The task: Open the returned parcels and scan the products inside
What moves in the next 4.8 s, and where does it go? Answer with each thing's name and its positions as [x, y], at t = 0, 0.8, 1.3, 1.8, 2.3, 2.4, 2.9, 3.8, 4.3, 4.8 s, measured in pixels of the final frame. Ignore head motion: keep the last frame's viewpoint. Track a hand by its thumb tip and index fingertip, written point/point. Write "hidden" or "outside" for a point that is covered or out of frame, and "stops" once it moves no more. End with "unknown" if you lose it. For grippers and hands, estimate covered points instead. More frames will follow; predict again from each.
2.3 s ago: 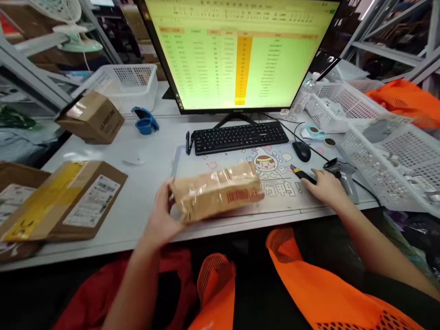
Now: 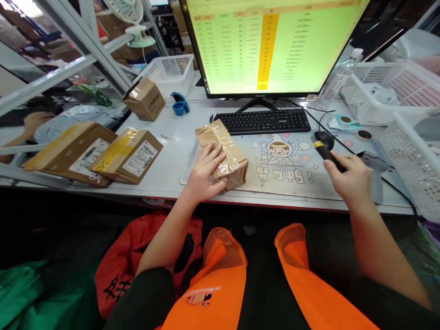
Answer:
brown parcel with clear tape: [222, 154] [224, 154] [208, 156] [210, 164] [204, 162] [204, 161] [206, 162] [252, 171] [251, 166] [251, 164]
black and yellow utility knife: [327, 155] [299, 159] [314, 180] [280, 186] [251, 191] [246, 192] [263, 172] [263, 187] [268, 178] [341, 136]
left hand: [225, 178]/[228, 154] [230, 169]/[231, 154] [189, 161]/[183, 156] [170, 147]/[179, 142] [217, 184]/[217, 169] [215, 184]/[218, 169] [221, 184]/[221, 171] [247, 190]/[203, 162] [252, 188]/[212, 165] [243, 188]/[216, 161]
right hand: [321, 161]/[327, 152] [299, 170]/[304, 158] [311, 185]/[317, 176] [283, 192]/[281, 179] [256, 198]/[251, 186] [252, 198]/[247, 186] [267, 178]/[266, 166] [271, 196]/[262, 177] [273, 185]/[268, 170] [336, 143]/[343, 139]

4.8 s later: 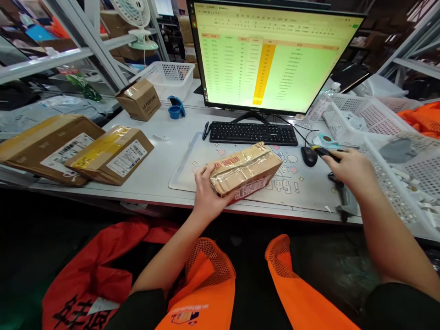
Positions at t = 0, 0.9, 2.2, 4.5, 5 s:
brown parcel with clear tape: [245, 171] [240, 178] [247, 185] hidden hidden
black and yellow utility knife: [324, 153] [309, 180] stops
white beauty product box: hidden [241, 163] [247, 180] hidden [227, 137]
left hand: [236, 194]/[212, 165] [238, 147]/[227, 157] [208, 197]/[197, 202] unknown
right hand: [320, 158]/[326, 156] [261, 167]/[253, 158] [294, 163]/[285, 163] unknown

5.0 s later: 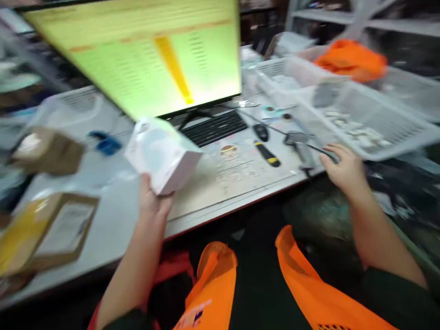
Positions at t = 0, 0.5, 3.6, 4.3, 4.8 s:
white beauty product box: [164, 154] [153, 181] hidden hidden hidden
grey barcode scanner: [300, 148] [297, 144] [282, 148] stops
small white scrap: [63, 201] [63, 201] [120, 179] [196, 241] outside
left hand: [150, 161]/[164, 156] [148, 204]/[124, 197] [118, 176]/[126, 177] [216, 228]/[218, 233] [257, 224]/[253, 212]
right hand: [321, 154]/[320, 146] [296, 150]/[301, 147] [281, 178]/[286, 158] [211, 239]/[202, 212] [397, 191]/[406, 188]

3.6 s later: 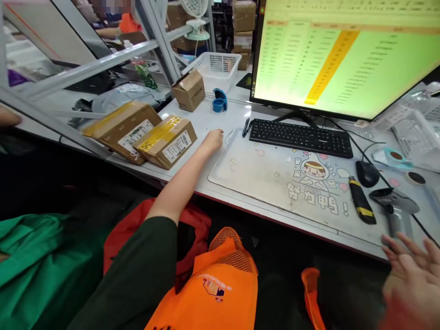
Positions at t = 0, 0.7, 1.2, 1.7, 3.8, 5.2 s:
grey barcode scanner: [397, 210] [397, 210] [397, 210] [397, 210] [417, 220] [413, 221]
small parcel with yellow tape: [166, 141] [166, 141] [166, 141] [166, 141] [234, 153] [220, 169]
small white scrap: [222, 134] [290, 232] outside hidden hidden hidden
left hand: [223, 131]/[224, 134] [295, 234]/[282, 235] [315, 258]/[310, 242] [270, 245]/[274, 221] [216, 164]/[204, 158] [203, 184]/[197, 163]
right hand: [402, 248]/[430, 234] [275, 235]/[285, 209] outside [308, 252]/[303, 240] [392, 212]/[394, 215] [319, 148]/[325, 141]

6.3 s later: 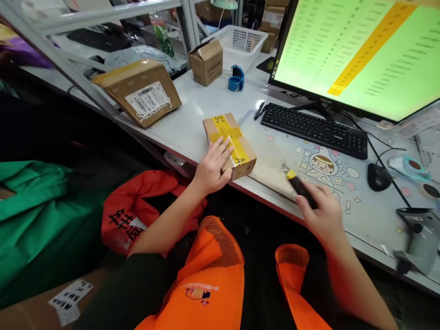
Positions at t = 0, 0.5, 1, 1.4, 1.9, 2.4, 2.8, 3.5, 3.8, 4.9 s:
black and yellow utility knife: [300, 187] [253, 186] [277, 175] [328, 195] [320, 203] [292, 200] [294, 193] [317, 185] [293, 177] [347, 190]
small parcel with yellow tape: [229, 145] [229, 143] [229, 143] [215, 141] [236, 155] [267, 154] [268, 153] [299, 172] stops
left hand: [229, 169]/[234, 147] [228, 170]/[234, 145] [231, 169]/[239, 152] [182, 148]/[189, 143] [213, 125]/[214, 122] [267, 187]/[274, 169] [267, 184]/[269, 170] [270, 181]/[271, 172] [274, 182]/[276, 175] [275, 184]/[276, 176]
right hand: [301, 196]/[302, 180] [256, 193]/[254, 180] [273, 182]/[273, 171] [324, 198]/[326, 188] [315, 207]/[317, 195] [295, 209]/[293, 194] [301, 198]/[299, 187] [323, 197]/[317, 180] [299, 185]/[294, 175] [357, 199]/[356, 189]

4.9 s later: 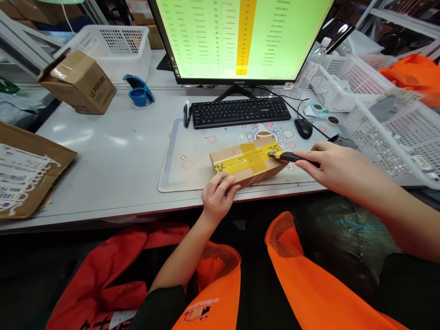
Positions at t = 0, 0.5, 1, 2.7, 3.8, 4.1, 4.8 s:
black and yellow utility knife: [290, 158] [298, 150] [313, 154] stops
small parcel with yellow tape: [248, 161] [251, 165] [248, 163] [241, 160] [148, 138] stops
product in clear plastic bag: hidden hidden [245, 156] [235, 151] [263, 122] [261, 129] [259, 120]
left hand: [237, 185]/[233, 178] [231, 164]/[236, 143] [225, 137]/[232, 141] [218, 177]/[190, 146] [202, 150]/[200, 139] [261, 131]/[260, 133] [230, 117]/[227, 110]
right hand: [300, 161]/[295, 152] [291, 152]/[289, 144] [270, 161]/[271, 150] [248, 159]/[238, 131] [278, 109]/[263, 119] unknown

